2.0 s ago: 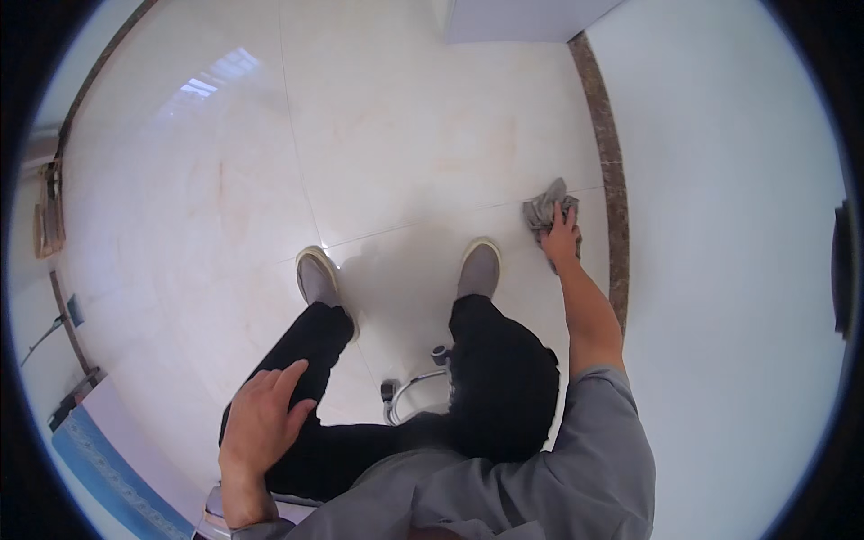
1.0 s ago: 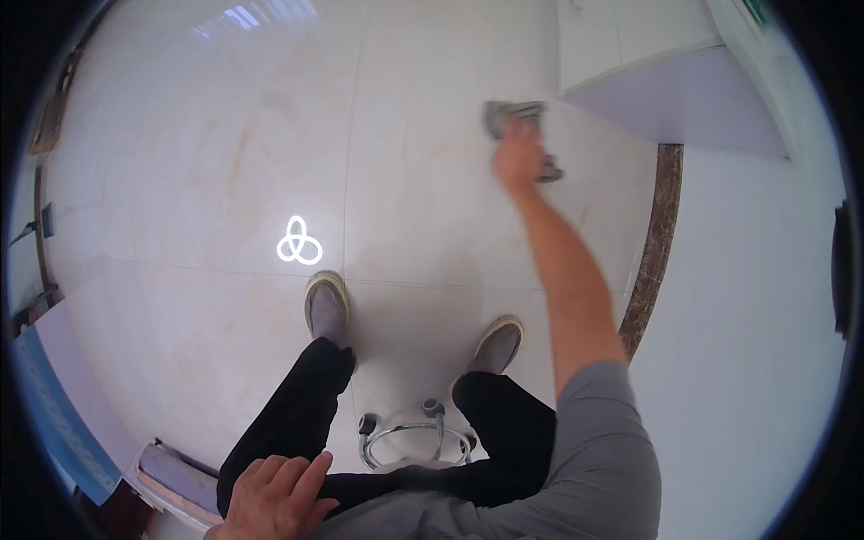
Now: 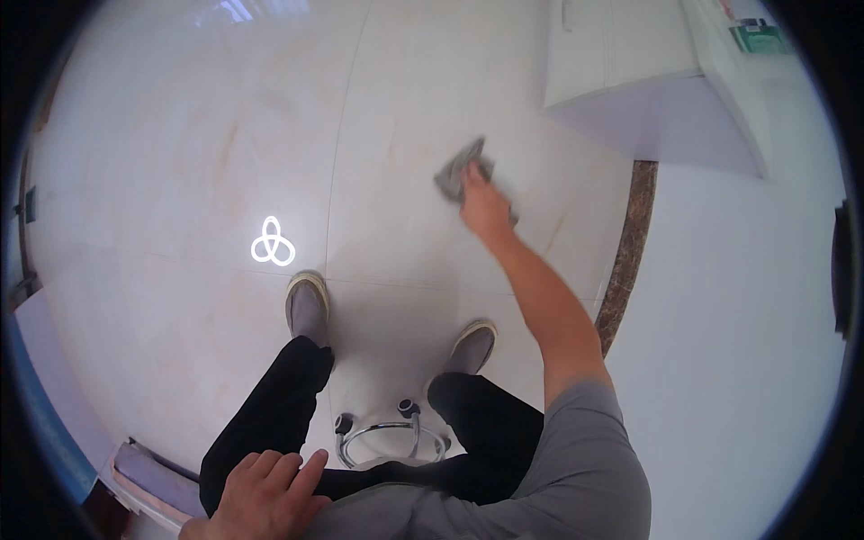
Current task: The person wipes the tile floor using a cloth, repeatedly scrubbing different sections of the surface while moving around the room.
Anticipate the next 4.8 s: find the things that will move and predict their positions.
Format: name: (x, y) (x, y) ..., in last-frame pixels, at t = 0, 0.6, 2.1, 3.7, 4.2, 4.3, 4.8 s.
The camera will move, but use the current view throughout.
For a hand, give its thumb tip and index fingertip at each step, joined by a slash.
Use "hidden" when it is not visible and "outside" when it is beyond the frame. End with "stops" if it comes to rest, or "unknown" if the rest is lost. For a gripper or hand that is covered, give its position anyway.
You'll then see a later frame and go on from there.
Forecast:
gray cleaning cloth: (466, 173) (484, 205) (407, 167) (534, 329) (553, 433) (550, 431) (568, 355)
left hand: (318, 501)/(319, 459) (330, 511)/(334, 470) (336, 505)/(338, 462) (486, 499)/(501, 492) outside outside (460, 476)/(482, 443)
right hand: (472, 202)/(466, 171) (497, 229)/(487, 202) (409, 191)/(399, 172) (534, 345)/(535, 329) (565, 430)/(568, 422) (557, 429)/(559, 422) (572, 355)/(579, 350)

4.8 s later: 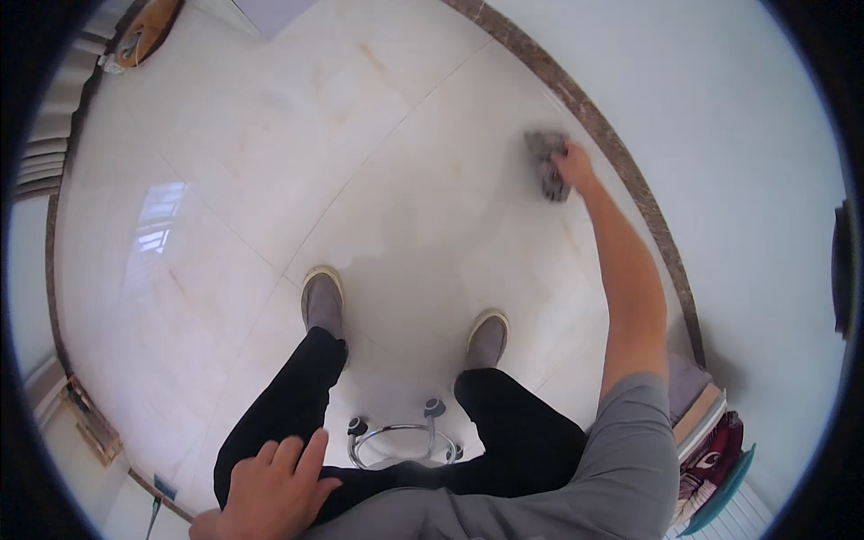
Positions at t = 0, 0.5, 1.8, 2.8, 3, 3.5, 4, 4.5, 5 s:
gray cleaning cloth: (548, 162) (432, 254) (485, 195) (483, 151) (596, 260) (519, 185) (450, 257) (394, 250) (533, 339)
left hand: (333, 494)/(322, 443) (314, 482)/(308, 433) (305, 444)/(304, 406) (322, 437)/(321, 398) (321, 453)/(317, 410) (336, 484)/(336, 442) (305, 495)/(316, 458) (289, 513)/(300, 488) (275, 510)/(288, 489)
right hand: (548, 157)/(553, 143) (441, 267)/(421, 259) (488, 231)/(497, 219) (475, 176)/(477, 158) (571, 273)/(583, 261) (521, 208)/(519, 181) (439, 289)/(445, 270) (388, 276)/(397, 254) (533, 343)/(543, 334)

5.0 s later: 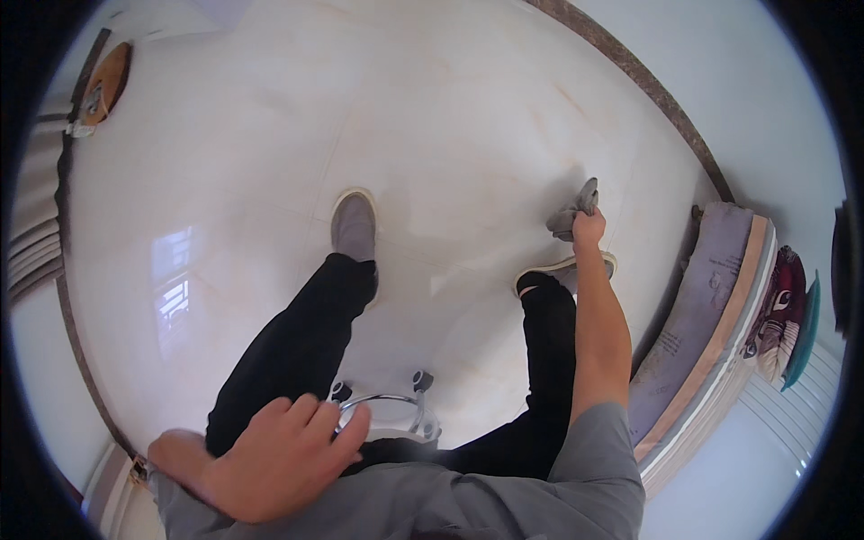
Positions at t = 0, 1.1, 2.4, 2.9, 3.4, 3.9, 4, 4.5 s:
gray cleaning cloth: (574, 212) (426, 212) (592, 259) (464, 163) (597, 275) (480, 236) (547, 263) (506, 244)
left hand: (352, 463)/(362, 420) (335, 443)/(335, 396) (326, 433)/(328, 374) (330, 429)/(333, 371) (330, 438)/(333, 378) (323, 422)/(318, 367) (335, 428)/(332, 372) (338, 443)/(340, 384)
right hand: (576, 214)/(581, 204) (440, 233)/(437, 216) (586, 270)/(597, 256) (461, 193)/(458, 169) (600, 282)/(608, 263) (485, 263)/(485, 248) (543, 290)/(547, 277) (495, 275)/(499, 253)

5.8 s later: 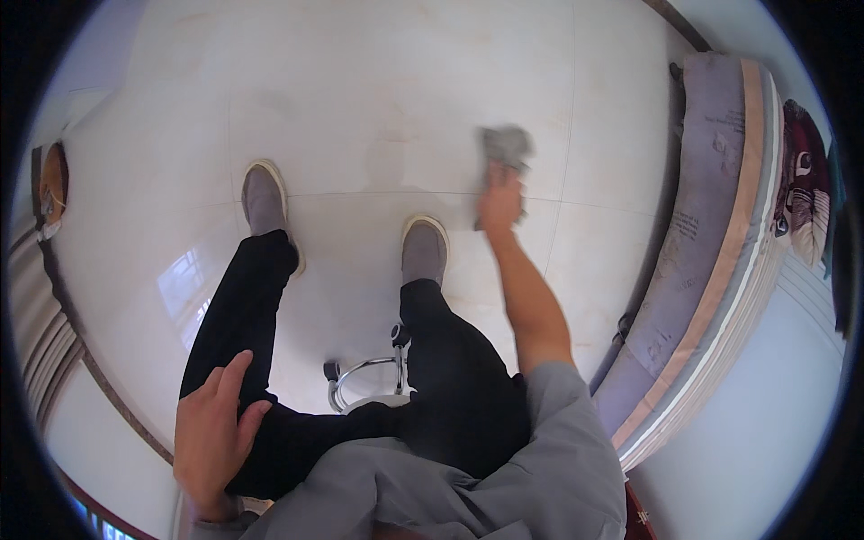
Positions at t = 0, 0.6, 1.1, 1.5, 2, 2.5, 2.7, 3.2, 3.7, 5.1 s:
gray cleaning cloth: (504, 154) (352, 117) (590, 238) (449, 164) (558, 250) hidden hidden hidden (533, 233) (538, 246)
left hand: (258, 412)/(244, 356) (259, 396)/(247, 348) (263, 397)/(247, 350) (264, 392)/(248, 343) (215, 491)/(182, 481) unknown
right hand: (499, 185)/(500, 166) (366, 132)/(363, 119) (595, 227)/(599, 213) (469, 190)/(468, 172) (561, 261)/(563, 246) (523, 293)/(524, 287) (504, 301)/(503, 298) (510, 332)/(507, 328) (536, 254)/(549, 230) (534, 201)/(538, 201)

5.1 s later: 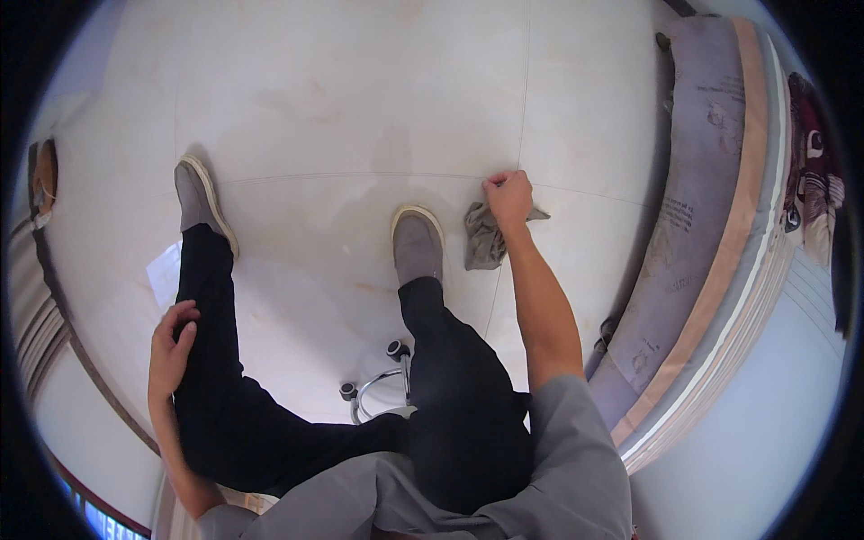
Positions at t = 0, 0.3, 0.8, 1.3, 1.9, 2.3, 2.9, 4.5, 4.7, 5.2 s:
gray cleaning cloth: (489, 234) (489, 234) (489, 234) (489, 234) (489, 234) (493, 231) (609, 237) (613, 170) (565, 95) (529, 23)
left hand: (192, 328)/(192, 304) (202, 290)/(185, 267) (212, 272)/(191, 262) (213, 272)/(189, 263) (210, 271)/(186, 262) (209, 275)/(189, 262) (215, 267)/(200, 255) (273, 478)/(247, 442) (241, 470)/(217, 425) (170, 446)/(170, 390)
right hand: (486, 185)/(492, 184) (489, 183)/(497, 184) (487, 182)/(499, 184) (489, 184)/(501, 187) (489, 182)/(498, 184) (468, 255)/(480, 231) (582, 238)/(593, 227) (622, 168)/(639, 156) (570, 105)/(571, 80) (558, 36)/(553, 27)

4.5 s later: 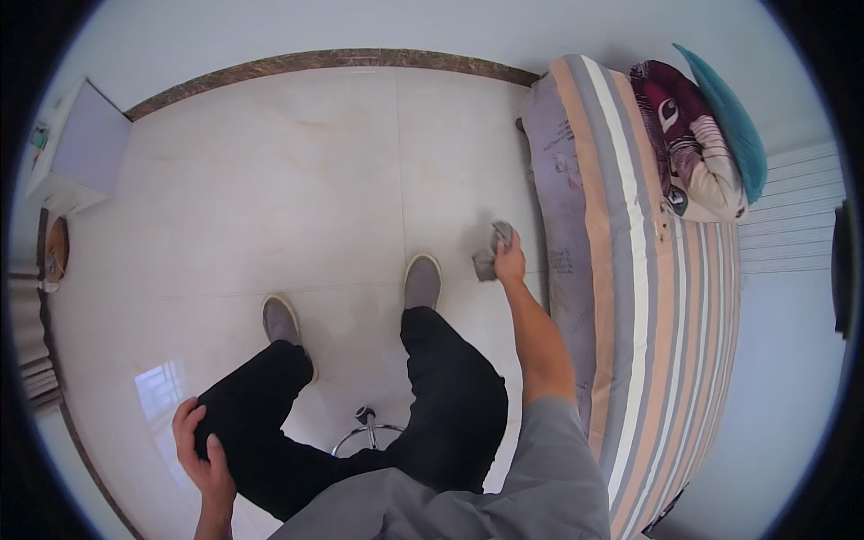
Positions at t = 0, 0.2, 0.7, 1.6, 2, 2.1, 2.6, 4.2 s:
gray cleaning cloth: (493, 251) (432, 207) (406, 160) (421, 121) (519, 186) (484, 155) (540, 224) (532, 363)
left hand: (213, 432)/(204, 406) (194, 405)/(189, 383) (163, 361)/(166, 368) (157, 370)/(158, 379) (155, 376)/(162, 384) (157, 375)/(161, 381) (163, 397)/(160, 397) (170, 439)/(173, 418)
right hand: (498, 247)/(512, 231) (438, 213)/(435, 195) (428, 163)/(425, 156) (431, 135)/(430, 127) (501, 188)/(514, 179) (470, 175)/(476, 160) (526, 237)/(532, 234) (549, 339)/(548, 342)

